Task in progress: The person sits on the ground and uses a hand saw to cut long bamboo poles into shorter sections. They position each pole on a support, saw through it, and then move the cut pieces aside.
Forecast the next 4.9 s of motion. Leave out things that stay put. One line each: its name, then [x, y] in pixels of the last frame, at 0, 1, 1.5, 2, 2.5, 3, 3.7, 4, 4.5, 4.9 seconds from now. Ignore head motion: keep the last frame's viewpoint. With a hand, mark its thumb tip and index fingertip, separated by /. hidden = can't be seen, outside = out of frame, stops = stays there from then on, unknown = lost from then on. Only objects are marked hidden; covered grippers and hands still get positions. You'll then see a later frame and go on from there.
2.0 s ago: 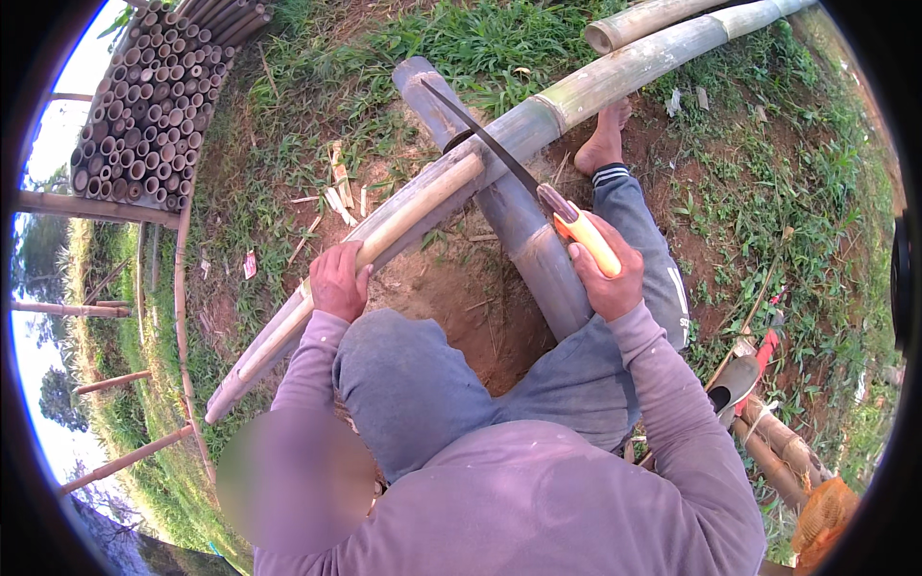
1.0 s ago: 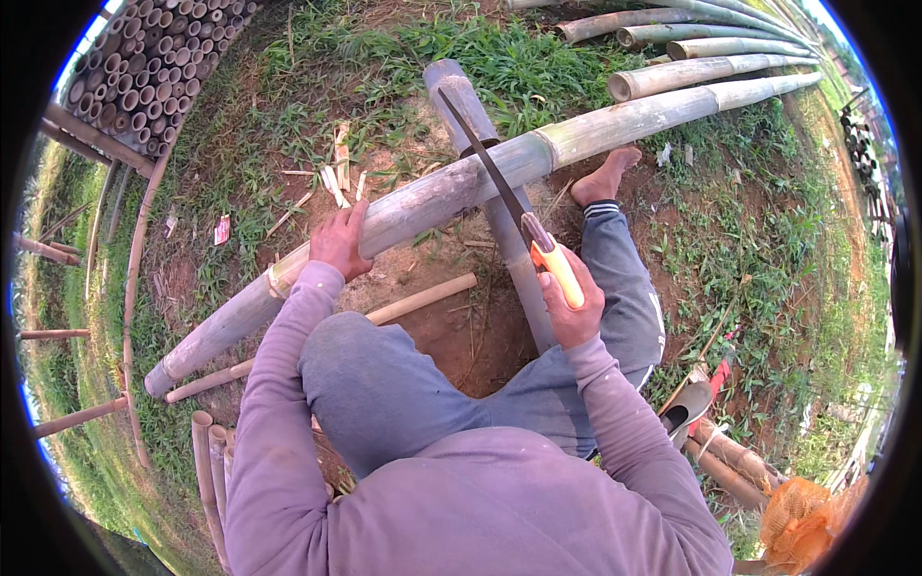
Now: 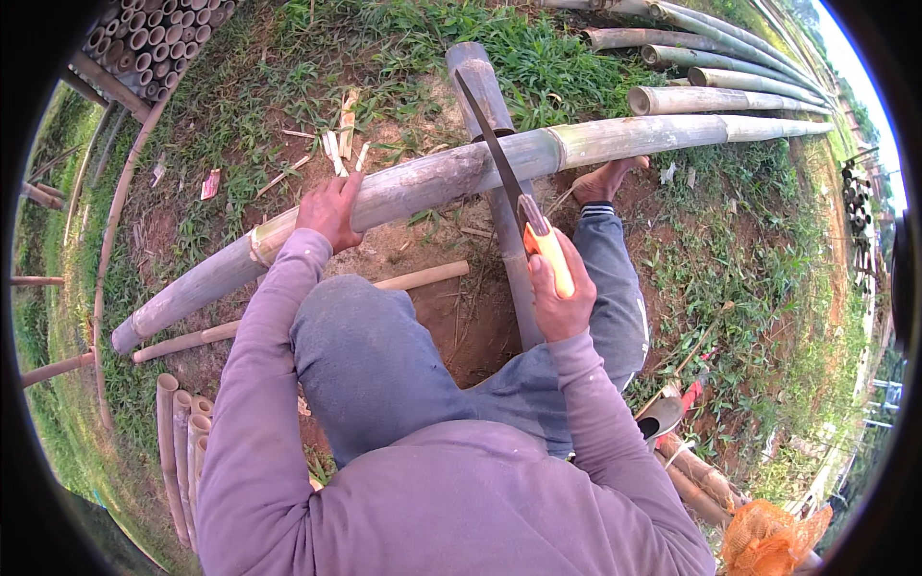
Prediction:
hand saw with orange handle: [519, 194] [514, 171] [498, 177] [495, 159] [495, 153] [495, 163] [519, 264] [494, 156] [494, 158] [496, 180]
left hand: [355, 232]/[357, 173] [358, 232]/[359, 174] [346, 236]/[341, 182] stops
right hand: [539, 262]/[558, 237] [527, 232]/[547, 206] [511, 248]/[530, 231] [509, 216]/[523, 217] [508, 206]/[521, 207] [510, 216]/[524, 219] [534, 326]/[544, 324] [507, 201]/[520, 205] [508, 202]/[522, 207] [519, 235]/[532, 235]

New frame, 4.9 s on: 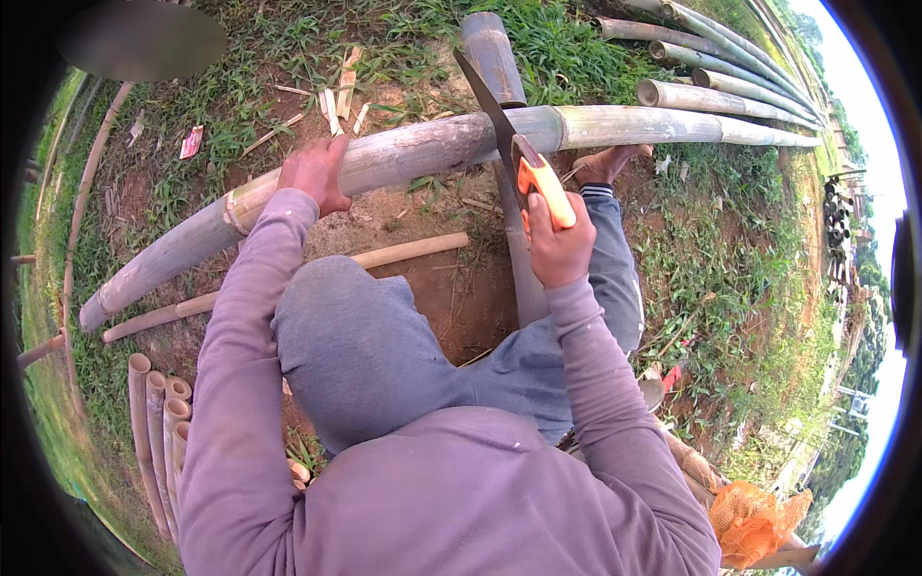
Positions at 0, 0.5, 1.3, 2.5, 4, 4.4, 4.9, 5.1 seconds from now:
hand saw with orange handle: [514, 150] [509, 142] [538, 195] [506, 131] [499, 136] [502, 151] [496, 143] [501, 205]
long thick bamboo pole: [539, 128] [538, 130] [533, 132] [544, 128] [537, 129] [537, 131] [535, 132] [520, 128]
right hand: [535, 207]/[546, 208] [529, 197]/[539, 200] [569, 240]/[577, 232] [527, 182]/[540, 181] [515, 191]/[527, 189] [525, 210]/[537, 208] [516, 193]/[530, 194] [524, 266]/[539, 260]

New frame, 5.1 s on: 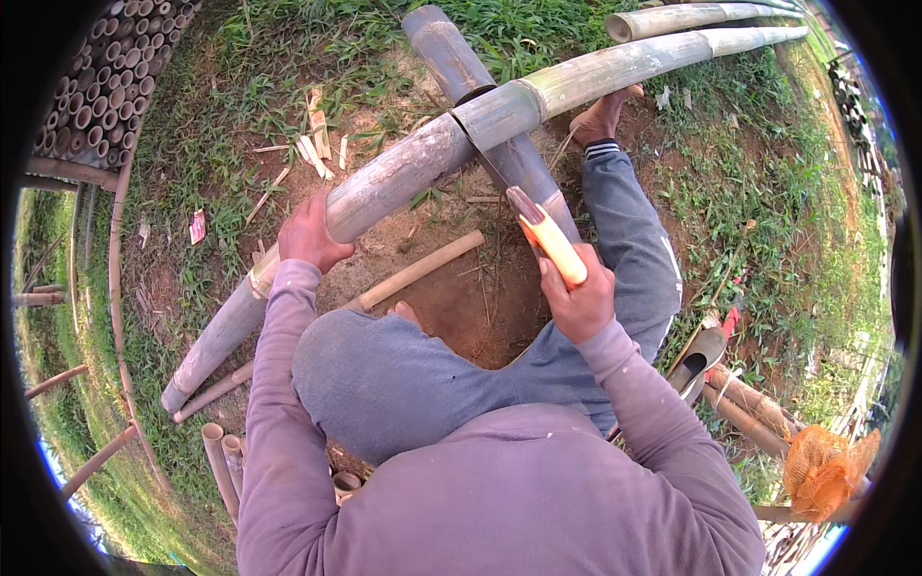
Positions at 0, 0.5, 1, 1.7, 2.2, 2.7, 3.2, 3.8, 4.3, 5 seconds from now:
hand saw with orange handle: [513, 194] [502, 201] [499, 202] [486, 174] [476, 154] [495, 197] [481, 237] stops
long thick bamboo pole: [504, 112] [505, 112] [510, 112] [520, 114] [520, 111] [628, 83] stops
grey bamboo section: hidden hidden hidden hidden hidden [318, 229] [293, 321] [279, 334] [284, 554] [371, 554]
left hand: [348, 245]/[323, 190] [344, 244]/[319, 190] [343, 242]/[319, 189] [345, 242]/[320, 187] [345, 241]/[322, 184] [341, 252]/[317, 196] [363, 306]/[322, 250] [260, 346]/[270, 331] [280, 570]/[277, 553] [332, 569]/[350, 575]
right hand: [541, 261]/[556, 251] [533, 268]/[550, 258] [530, 270]/[546, 260] [515, 237]/[532, 234] [505, 220]/[521, 212] [516, 253]/[531, 242] [507, 197]/[504, 184] [519, 148]/[505, 143] [216, 258]/[227, 240] [488, 167]/[485, 157]

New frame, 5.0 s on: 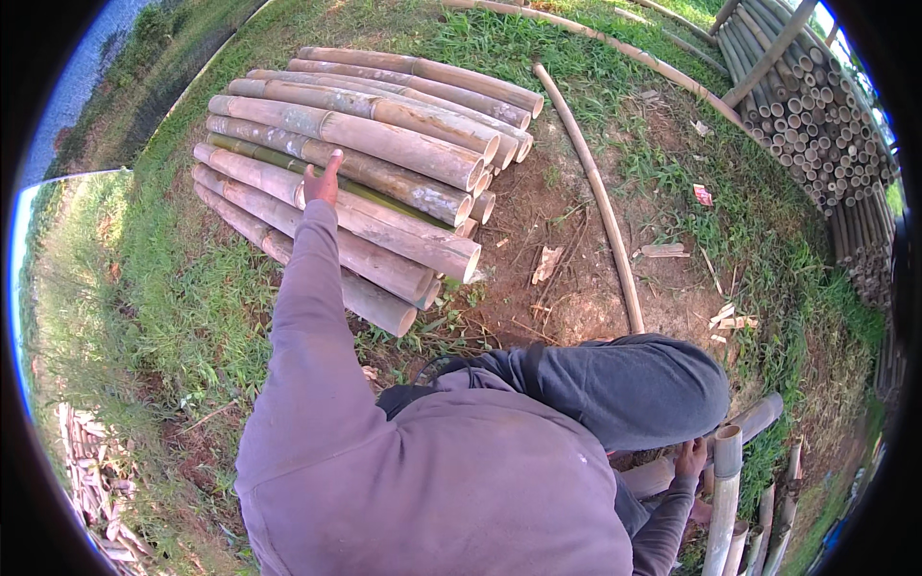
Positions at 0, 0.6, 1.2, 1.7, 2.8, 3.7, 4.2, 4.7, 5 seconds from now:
long thick bamboo pole: [722, 526] [722, 526] [722, 526] [717, 575] [691, 402] [675, 420] [617, 433] [674, 396] [669, 378]
grey bamboo section: [343, 212] [303, 216] hidden hidden hidden hidden hidden hidden hidden
left hand: [348, 155]/[313, 167] [398, 250]/[389, 202] [733, 447]/[765, 437] [702, 481]/[731, 475] [586, 289]/[617, 276] [677, 321]/[712, 314] [631, 321]/[671, 319] [688, 286]/[719, 285] [684, 296]/[717, 287]
right hand: [689, 437]/[690, 434] [628, 442]/[632, 443] [634, 435]/[636, 436] [643, 444]/[643, 444] [712, 340]/[691, 333] [704, 486]/[736, 475] [659, 507]/[697, 499] [710, 479]/[741, 473] [689, 446]/[711, 445]

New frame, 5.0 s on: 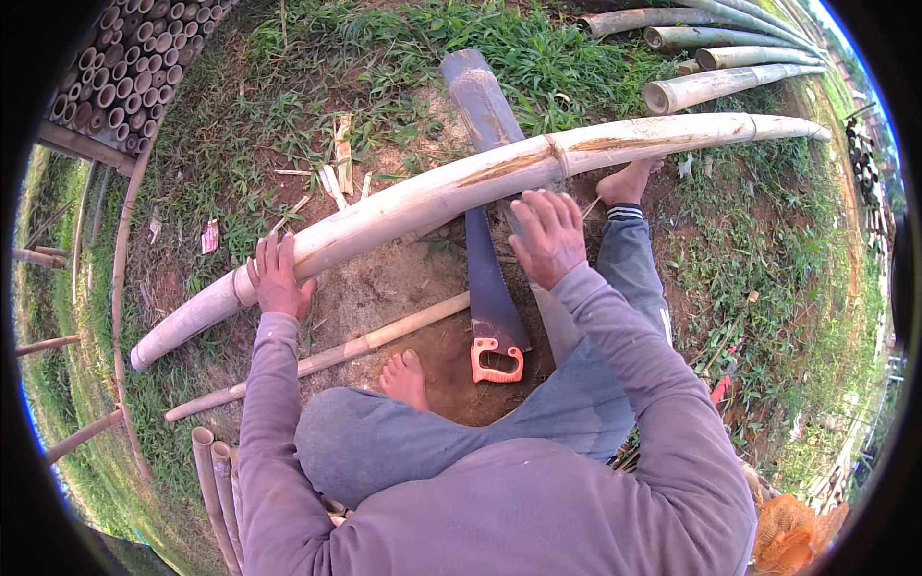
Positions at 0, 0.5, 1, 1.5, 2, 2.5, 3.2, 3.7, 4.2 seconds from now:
hand saw with orange handle: [490, 300] [490, 300] [490, 300] [490, 300] [490, 300] [490, 300] [475, 303] [584, 366] [503, 251]
thin split bamboo measuring stick: [331, 356] [306, 357] [288, 380] [232, 375] [215, 328] [235, 276] [289, 249] stops
left hand: [315, 281]/[290, 239] [337, 360]/[331, 349] [317, 369]/[314, 357] [269, 357]/[266, 346] [261, 295]/[257, 282] [307, 261]/[278, 230] [379, 203]/[369, 187] [405, 190]/[399, 175] [415, 186]/[403, 173]
right hand: [516, 248]/[515, 212] [464, 355]/[445, 318] [465, 344]/[448, 305] [429, 339]/[422, 314] [429, 254]/[417, 226] [408, 198]/[406, 174] [493, 377]/[491, 373] [609, 439]/[612, 423] [507, 343]/[526, 320]

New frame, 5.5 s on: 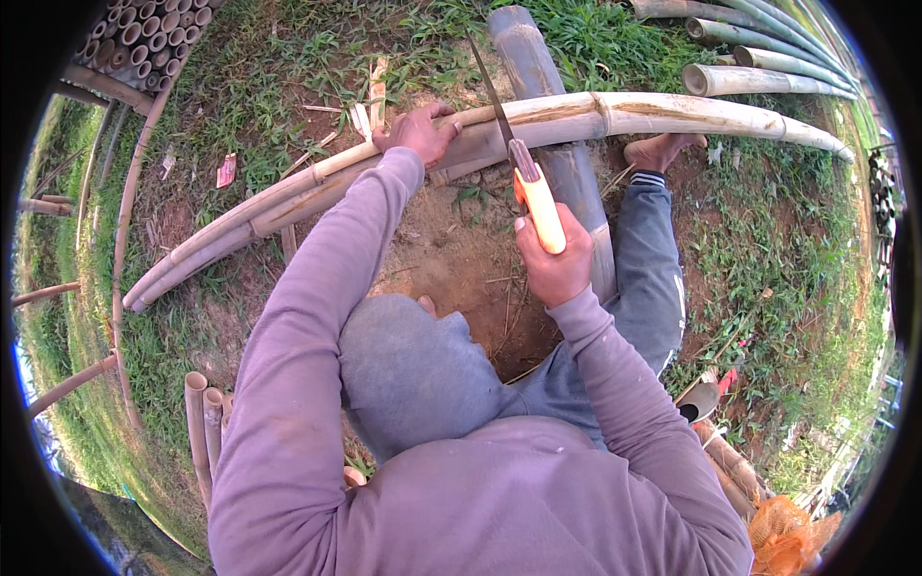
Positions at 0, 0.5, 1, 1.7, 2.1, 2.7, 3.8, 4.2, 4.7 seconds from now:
hand saw with orange handle: [514, 150] [508, 141] [514, 154] [530, 165] [524, 175] [512, 189] [509, 182] [530, 172] [526, 166]
long thick bamboo pole: [487, 135] [487, 135] [487, 135] [469, 145] [455, 149] [454, 145] [452, 147] [489, 137] [471, 151]
thin split bamboo measuring stick: [320, 171] [310, 177] [322, 300] [317, 292] stops
left hand: [459, 127]/[446, 116] [447, 134]/[441, 113] [440, 286]/[447, 249] [337, 218]/[325, 172] [346, 224]/[326, 176] [337, 219]/[325, 174] [339, 218]/[328, 172] [339, 231]/[324, 188] [349, 244]/[329, 199]
right hand: [519, 233]/[531, 233] [516, 221]/[526, 218] [514, 220]/[530, 207] [530, 235]/[559, 196] [537, 239]/[562, 204] [536, 250]/[563, 213] [536, 247]/[563, 212] [523, 220]/[553, 183] [534, 216]/[559, 181]

